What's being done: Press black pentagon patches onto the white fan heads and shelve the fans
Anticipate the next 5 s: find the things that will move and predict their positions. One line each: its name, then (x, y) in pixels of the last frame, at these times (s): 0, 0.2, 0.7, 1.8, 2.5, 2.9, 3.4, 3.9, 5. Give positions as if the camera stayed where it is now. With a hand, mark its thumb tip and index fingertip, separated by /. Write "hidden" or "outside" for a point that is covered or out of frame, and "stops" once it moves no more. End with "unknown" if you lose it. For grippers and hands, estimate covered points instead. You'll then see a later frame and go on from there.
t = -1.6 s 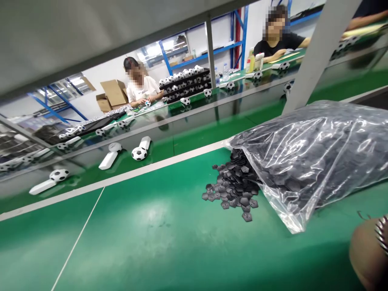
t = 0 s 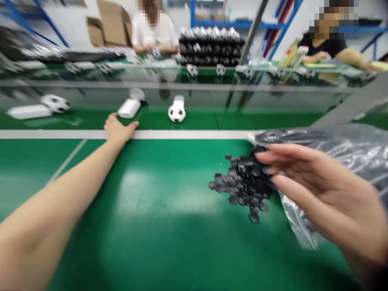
white handheld fan with soccer-ball head: (132, 104) (132, 104) (142, 100) (186, 164) (191, 169) (192, 170) (194, 169) (184, 166) (188, 164)
black pentagon patch: hidden hidden hidden (215, 167) (203, 180) (203, 178) (203, 178) (194, 172) (191, 175)
left hand: (141, 121)/(117, 112) (148, 116)/(121, 105) (147, 110)/(133, 103) (201, 176)/(198, 148) (208, 182)/(205, 153) (209, 183)/(206, 153) (208, 183)/(204, 154) (185, 174)/(198, 153) (200, 184)/(203, 152)
right hand: (266, 177)/(261, 154) (239, 183)/(229, 171) (225, 189)/(214, 181) (218, 169)/(215, 171) (207, 180)/(203, 181) (208, 179)/(204, 177) (206, 180)/(206, 161) (221, 167)/(222, 168) (214, 176)/(203, 179)

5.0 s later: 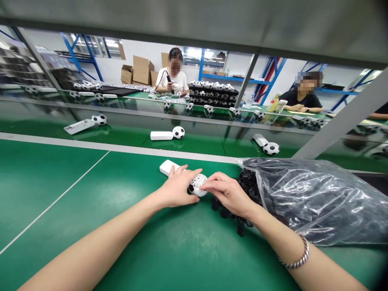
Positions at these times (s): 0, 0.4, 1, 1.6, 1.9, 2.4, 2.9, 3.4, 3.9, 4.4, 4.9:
white handheld fan with soccer-ball head: (189, 180) (188, 178) (190, 178) (189, 178) (192, 176) (195, 178) (196, 177) (197, 175) (194, 174) (202, 177) (203, 179)
black pentagon patch: (201, 188) (202, 188) (202, 189) (196, 191) (193, 191) (191, 190) (191, 190) hidden hidden hidden hidden
black pentagon patch: hidden hidden hidden hidden (211, 191) (207, 188) (202, 194) (203, 191) (198, 188) (188, 186) (186, 186)
left hand: (197, 197)/(202, 171) (206, 196)/(202, 172) (204, 193)/(201, 174) (200, 201)/(202, 175) (201, 199)/(204, 175) (194, 199)/(206, 179) (204, 200)/(207, 182) (203, 196)/(206, 184) (203, 195)/(198, 174) (197, 197)/(200, 176) (193, 195)/(201, 175)
right hand: (208, 188)/(200, 190) (204, 188)/(203, 185) (203, 187)/(207, 180) (216, 203)/(216, 201) (214, 191)/(212, 191) (209, 187)/(207, 189) (206, 192)/(204, 194) (201, 191)/(210, 188) (209, 195)/(207, 194) (211, 187)/(210, 188) (206, 187)/(202, 187)

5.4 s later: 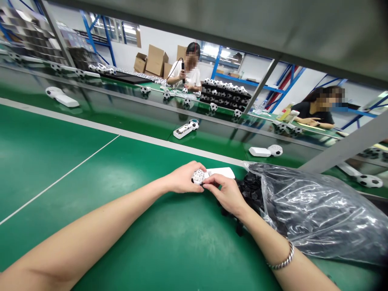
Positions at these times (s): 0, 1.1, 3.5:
white handheld fan with soccer-ball head: (210, 175) (204, 178) (266, 135)
right hand: (206, 185)/(204, 184) (210, 178)/(213, 179) (204, 194)/(207, 194)

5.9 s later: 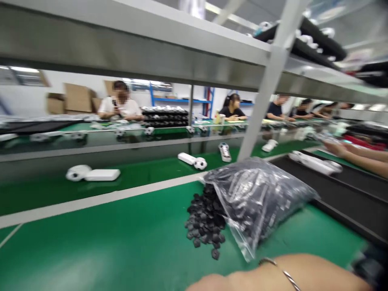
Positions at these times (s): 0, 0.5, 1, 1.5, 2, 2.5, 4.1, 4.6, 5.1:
white handheld fan with soccer-ball head: hidden outside outside outside outside outside outside (7, 189) (34, 212)

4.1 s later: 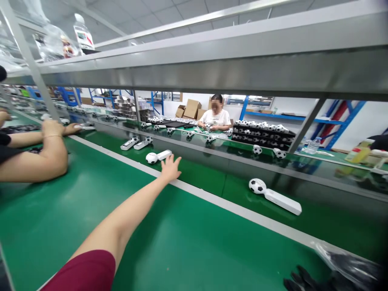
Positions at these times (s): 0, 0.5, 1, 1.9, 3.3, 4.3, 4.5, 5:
white handheld fan with soccer-ball head: (159, 157) (167, 158) (179, 182) (235, 265) (240, 274) (237, 275) (238, 276) (241, 280)
black pentagon patch: hidden hidden hidden hidden (271, 275) (245, 287) stops
left hand: (181, 173)/(181, 158) (165, 164)/(162, 158) (183, 191)/(180, 180) (242, 278)/(239, 233) outside/(249, 244) outside/(251, 248) outside/(253, 255) outside/(255, 265)

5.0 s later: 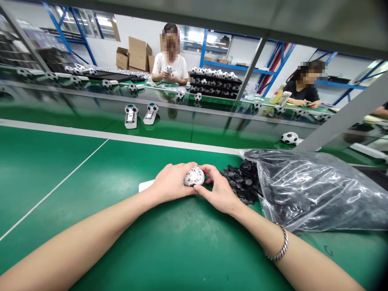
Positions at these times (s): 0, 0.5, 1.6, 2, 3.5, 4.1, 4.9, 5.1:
white handheld fan with soccer-ball head: (186, 179) (185, 178) (184, 171) (183, 171) (184, 172) (183, 167) stops
black pentagon patch: (194, 185) (192, 183) (186, 179) (183, 179) (183, 181) (184, 176) (181, 176) (180, 176)
left hand: (201, 188)/(200, 172) (196, 190)/(199, 165) (178, 173)/(196, 165) (187, 189)/(197, 165) (197, 191)/(197, 168) (198, 186)/(196, 165) (194, 190)/(195, 168) (194, 189)/(195, 168)
right hand: (197, 187)/(198, 170) (196, 186)/(196, 168) (210, 174)/(207, 175) (202, 180)/(195, 180) (194, 183)/(196, 171) (196, 180)/(198, 168) (193, 183)/(195, 168) (193, 182)/(195, 169)

